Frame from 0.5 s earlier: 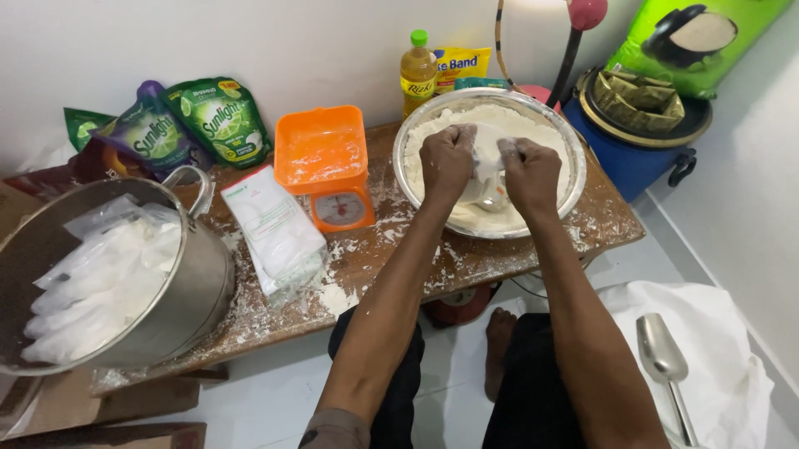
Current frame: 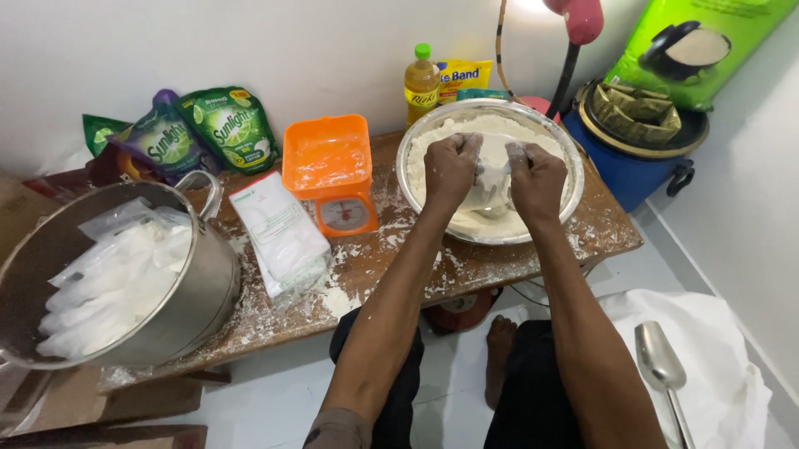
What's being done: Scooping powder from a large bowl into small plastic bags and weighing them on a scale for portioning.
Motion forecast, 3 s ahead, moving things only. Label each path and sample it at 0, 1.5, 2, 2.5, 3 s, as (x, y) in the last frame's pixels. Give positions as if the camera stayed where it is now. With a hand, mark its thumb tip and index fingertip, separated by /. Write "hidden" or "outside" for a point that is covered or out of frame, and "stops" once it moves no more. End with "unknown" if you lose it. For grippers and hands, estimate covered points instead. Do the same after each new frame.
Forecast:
small clear plastic bag of powder: (492, 172) (399, 124) (318, 109) (314, 131) (310, 134)
left hand: (481, 136)/(483, 146) (375, 73)/(383, 77) (276, 51)/(290, 66) (282, 98)/(293, 103) (275, 94)/(277, 109)
right hand: (516, 148)/(512, 157) (429, 79)/(430, 96) (334, 57)/(345, 82) (337, 96)/(344, 109) (317, 100)/(334, 119)

